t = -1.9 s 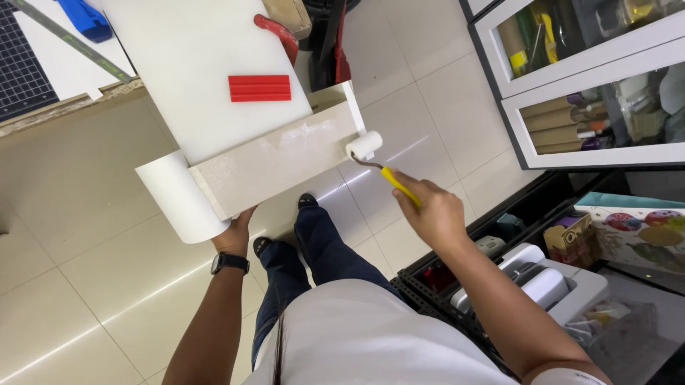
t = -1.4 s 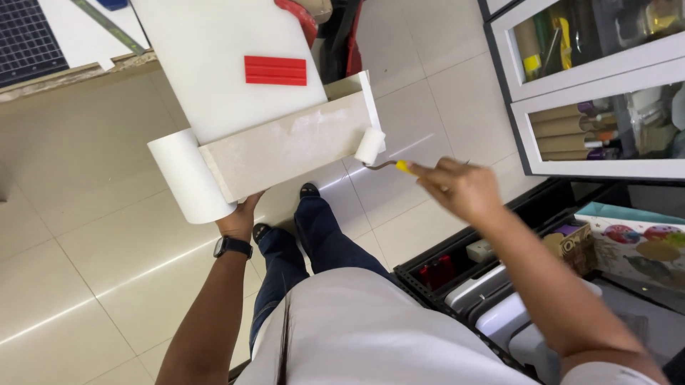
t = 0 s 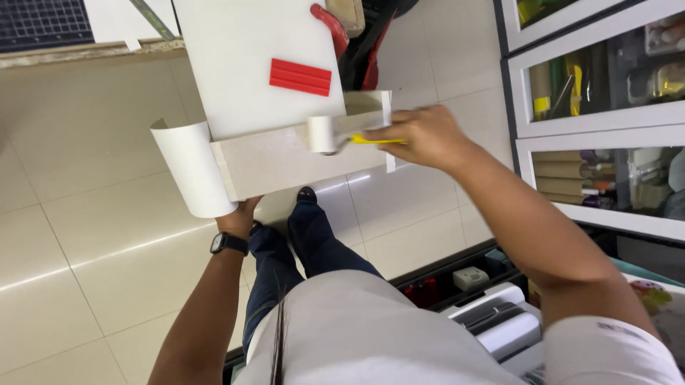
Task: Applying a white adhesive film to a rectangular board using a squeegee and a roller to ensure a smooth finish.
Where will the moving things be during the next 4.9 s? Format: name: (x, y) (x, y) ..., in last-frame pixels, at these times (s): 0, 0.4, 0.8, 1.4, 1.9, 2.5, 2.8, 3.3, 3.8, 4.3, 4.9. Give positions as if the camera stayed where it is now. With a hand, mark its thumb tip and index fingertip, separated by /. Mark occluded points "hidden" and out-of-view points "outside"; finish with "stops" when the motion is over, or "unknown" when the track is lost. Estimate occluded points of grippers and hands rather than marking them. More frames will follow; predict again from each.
small roller with yellow handle: (349, 139) (355, 131) (388, 134) (323, 145) (392, 127) (386, 139) (429, 131) (435, 127) (389, 157) (401, 157) (265, 174)
right hand: (384, 142)/(367, 138) (389, 136)/(371, 130) (418, 138)/(402, 134) (354, 150)/(337, 145) (416, 132)/(399, 124) (418, 145)/(404, 141) (456, 138)/(443, 132) (458, 141)/(450, 133) (422, 163)/(409, 163) (438, 160)/(424, 157) (302, 175)/(281, 172)

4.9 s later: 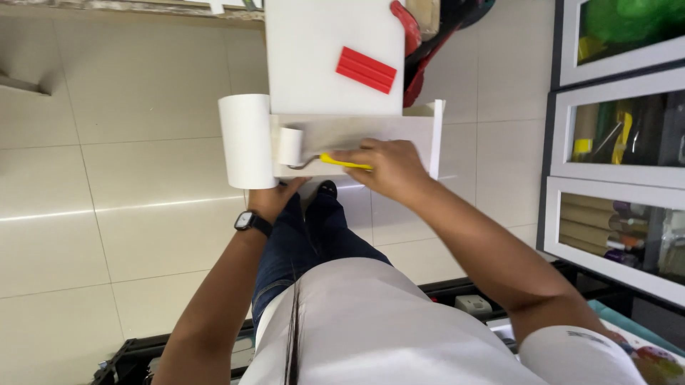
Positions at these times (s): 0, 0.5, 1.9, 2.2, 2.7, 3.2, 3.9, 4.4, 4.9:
small roller with yellow handle: (318, 157) (310, 166) (326, 130) (302, 127) outside outside hidden hidden hidden
beige rectangular board box: (351, 144) (353, 145) (354, 142) (348, 142) (351, 145) (352, 146) (354, 142) (353, 143) (367, 147)
white adhesive film sheet: (247, 141) (243, 140) (242, 134) (238, 134) (240, 140) (247, 138) (254, 140) (254, 141) (169, 153)
left hand: (310, 177)/(280, 151) (312, 175)/(283, 151) (303, 169)/(282, 146) (302, 172)/(280, 145) (301, 175)/(277, 140) (314, 177)/(286, 147) (309, 178)/(292, 147) (309, 182)/(293, 153) (213, 198)/(188, 172)
right hand: (356, 165)/(337, 158) (349, 174)/(332, 169) (356, 137)/(337, 129) (333, 132)/(314, 123) outside (472, 129)/(468, 114) (459, 160)/(441, 134) (462, 180)/(445, 172) (429, 178)/(420, 154)

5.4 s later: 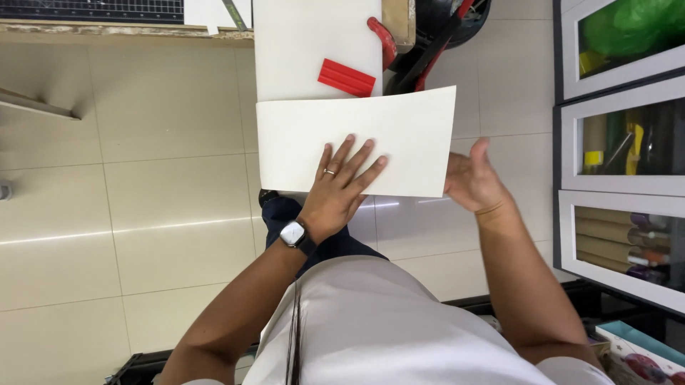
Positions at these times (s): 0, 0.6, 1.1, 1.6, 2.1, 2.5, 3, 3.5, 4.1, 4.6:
white adhesive film sheet: (355, 144) (352, 143) (346, 143) (345, 143) (344, 142) (345, 142) (345, 144) (343, 142) stops
left hand: (372, 188)/(388, 159) (327, 162)/(311, 130) (258, 154)/(256, 146) (258, 155)/(257, 146) (260, 155)/(257, 145) stops
right hand: (481, 142)/(409, 146) (423, 148)/(429, 150) (421, 149)/(429, 153) (419, 149)/(428, 151) (419, 149)/(428, 150) (419, 149)/(428, 151) (417, 149)/(427, 150) (402, 127)/(441, 108) (418, 113)/(442, 94) (389, 65)/(381, 69)

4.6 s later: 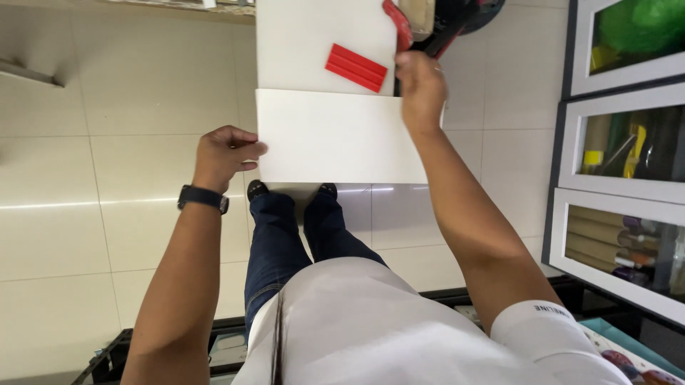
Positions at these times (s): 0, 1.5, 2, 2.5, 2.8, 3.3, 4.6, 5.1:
red plastic squeegee: (355, 67) (269, 103) (269, 170) (269, 165) (268, 148) (408, 130) (346, 124) (263, 158)
left hand: (266, 146)/(256, 140) (229, 111)/(251, 111) (231, 113)/(253, 114) (230, 113)/(253, 113) (229, 113)/(252, 113) (249, 126)/(250, 116) (250, 124)/(251, 113) (259, 128)/(249, 112)
right hand: (408, 58)/(399, 61) (269, 111)/(272, 105) (269, 160)/(268, 156) (267, 165)/(267, 161) (267, 145)/(267, 140) (388, 140)/(396, 137) (337, 150)/(345, 139) (291, 182)/(290, 167)

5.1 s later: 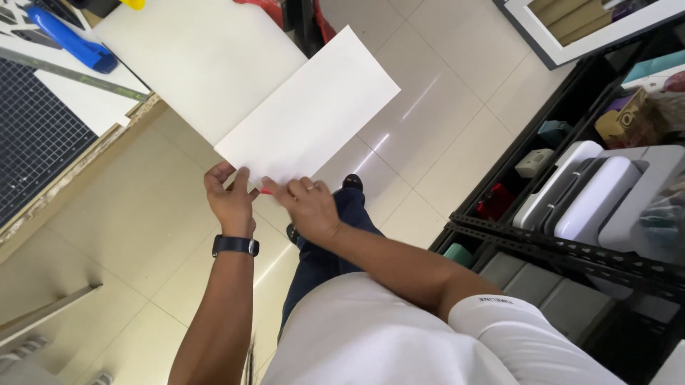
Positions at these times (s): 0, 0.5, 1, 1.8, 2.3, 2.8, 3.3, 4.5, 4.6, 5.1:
red plastic squeegee: (269, 190) (321, 117) (349, 62) (355, 75) (388, 61) (373, 104) (380, 86) (326, 75) (334, 82) (342, 112)
white adhesive film sheet: (308, 112) (306, 117) (304, 118) (299, 116) (304, 118) (298, 121) (283, 139) (283, 141) (280, 141) (284, 147)
left hand: (244, 171)/(227, 168) (238, 170)/(224, 168) (231, 175)/(228, 167) (237, 171)/(226, 167) (255, 174)/(217, 156) (302, 170)/(296, 134) (347, 102)/(352, 79) (330, 154)/(314, 118) (330, 153)/(313, 118) (334, 157)/(316, 122)
right hand: (303, 187)/(292, 178) (341, 137)/(334, 121) (346, 88)/(346, 64) (356, 103)/(351, 81) (380, 75)/(387, 52) (368, 104)/(367, 83) (377, 100)/(374, 75) (337, 81)/(327, 76) (346, 92)/(338, 89) (342, 105)/(334, 106)

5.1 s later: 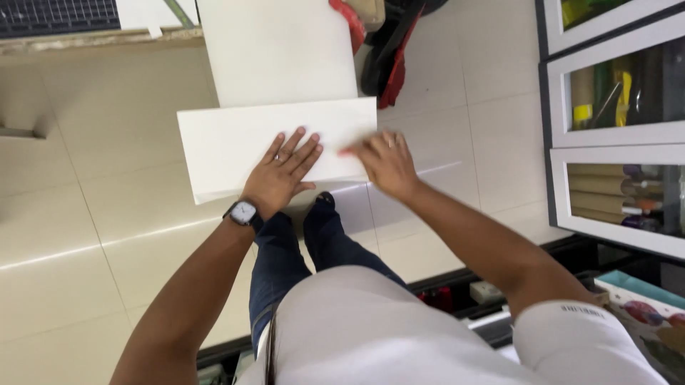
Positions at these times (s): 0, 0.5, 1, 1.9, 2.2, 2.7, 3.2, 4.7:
red plastic squeegee: (351, 152) (311, 107) (315, 157) (229, 114) (231, 134) (316, 100) (242, 111) (371, 146)
white adhesive film sheet: (279, 145) (276, 138) (297, 136) (313, 133) (315, 132) (309, 126) (313, 128) (311, 132)
left hand: (317, 184)/(323, 144) (291, 177)/(290, 143) (279, 184)/(189, 130) (295, 182)/(214, 139) (296, 181)/(217, 139) (296, 180)/(216, 138) (296, 181)/(218, 138) (275, 182)/(217, 139)
right hand: (355, 146)/(348, 141) (317, 109)/(310, 99) (322, 151)/(315, 144) (246, 114)/(231, 109) (247, 133)/(233, 129) (324, 106)/(319, 95) (257, 115)/(246, 105) (366, 163)/(371, 144)

